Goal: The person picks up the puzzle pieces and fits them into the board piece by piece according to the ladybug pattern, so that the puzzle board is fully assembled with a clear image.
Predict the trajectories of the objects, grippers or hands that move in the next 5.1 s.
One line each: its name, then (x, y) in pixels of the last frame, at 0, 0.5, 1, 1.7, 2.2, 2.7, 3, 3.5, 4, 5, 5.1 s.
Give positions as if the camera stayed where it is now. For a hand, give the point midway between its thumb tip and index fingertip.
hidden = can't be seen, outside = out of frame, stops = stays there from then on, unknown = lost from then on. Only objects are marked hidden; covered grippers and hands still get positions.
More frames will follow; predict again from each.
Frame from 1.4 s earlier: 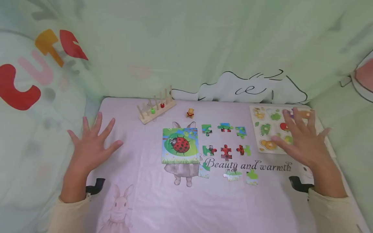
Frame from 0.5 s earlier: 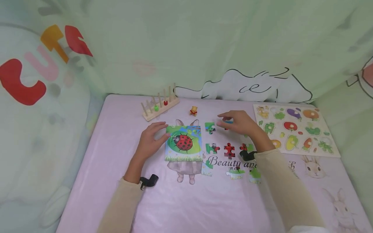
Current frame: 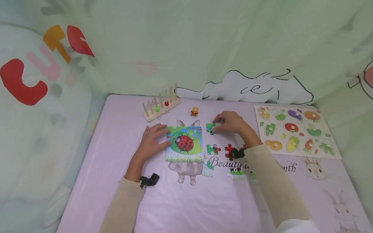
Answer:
green corner puzzle piece with ladybug antennae: (210, 128) (211, 129) (211, 127) (201, 127) (187, 133) (177, 133) stops
right hand: (221, 126) (223, 128) (224, 126) (214, 124) (201, 128) (191, 130) stops

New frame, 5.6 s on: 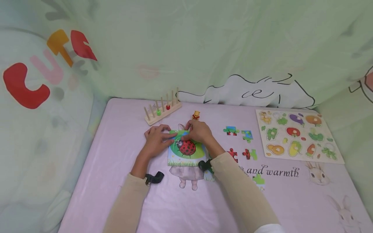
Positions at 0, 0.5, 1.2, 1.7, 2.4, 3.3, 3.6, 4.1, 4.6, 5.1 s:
blue, green and red edge puzzle piece: (231, 130) (231, 130) (231, 130) (231, 130) (231, 131) (231, 130) (231, 130) (230, 128) (222, 129) (207, 131)
right hand: (193, 134) (193, 134) (217, 130) (237, 128) (240, 128) (239, 130) (239, 130) (241, 127) (231, 127) (220, 129)

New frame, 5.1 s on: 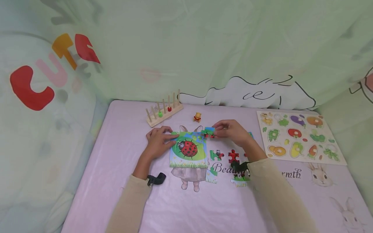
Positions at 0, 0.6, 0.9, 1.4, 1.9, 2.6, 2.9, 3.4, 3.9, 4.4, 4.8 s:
blue, green and red edge puzzle piece: (208, 132) (193, 135) stops
left hand: (185, 138) (185, 138) (185, 137) (185, 137) (185, 138) (187, 136) (192, 135) (193, 135) (194, 137) stops
right hand: (222, 131) (207, 134) (203, 135) (202, 137) (203, 137) stops

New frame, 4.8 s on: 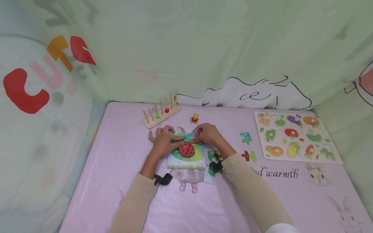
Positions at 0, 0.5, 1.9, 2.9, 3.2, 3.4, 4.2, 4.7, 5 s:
blue and green corner puzzle piece: (246, 137) (246, 137) (246, 138) (246, 137) (247, 137) (247, 137) (233, 135) (212, 137) (201, 139)
right hand: (203, 139) (205, 138) (252, 135) (254, 136) (255, 136) (255, 137) (240, 132) (222, 134) (215, 136)

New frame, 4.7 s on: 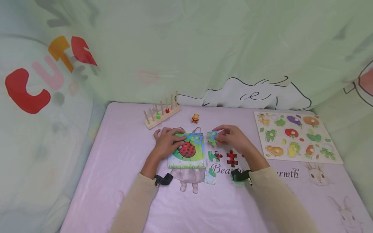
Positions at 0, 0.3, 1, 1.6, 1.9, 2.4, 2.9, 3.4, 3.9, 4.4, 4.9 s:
blue and green corner puzzle piece: (213, 137) (202, 139) (197, 140) stops
right hand: (222, 134) (215, 136) (209, 139) (208, 139) (209, 140) (210, 139) stops

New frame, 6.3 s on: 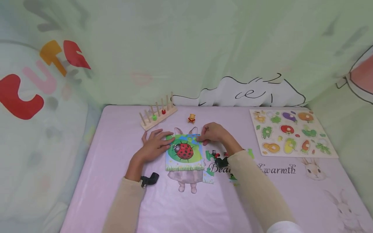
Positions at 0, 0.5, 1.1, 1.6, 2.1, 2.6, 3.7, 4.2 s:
green edge puzzle piece with ladybug face: (212, 155) (212, 155) (212, 155) (212, 154) (211, 154) (208, 151) (178, 148) (176, 149)
right hand: (209, 138) (211, 142) (219, 152) (221, 154) (221, 153) (216, 146) (194, 149) (189, 149)

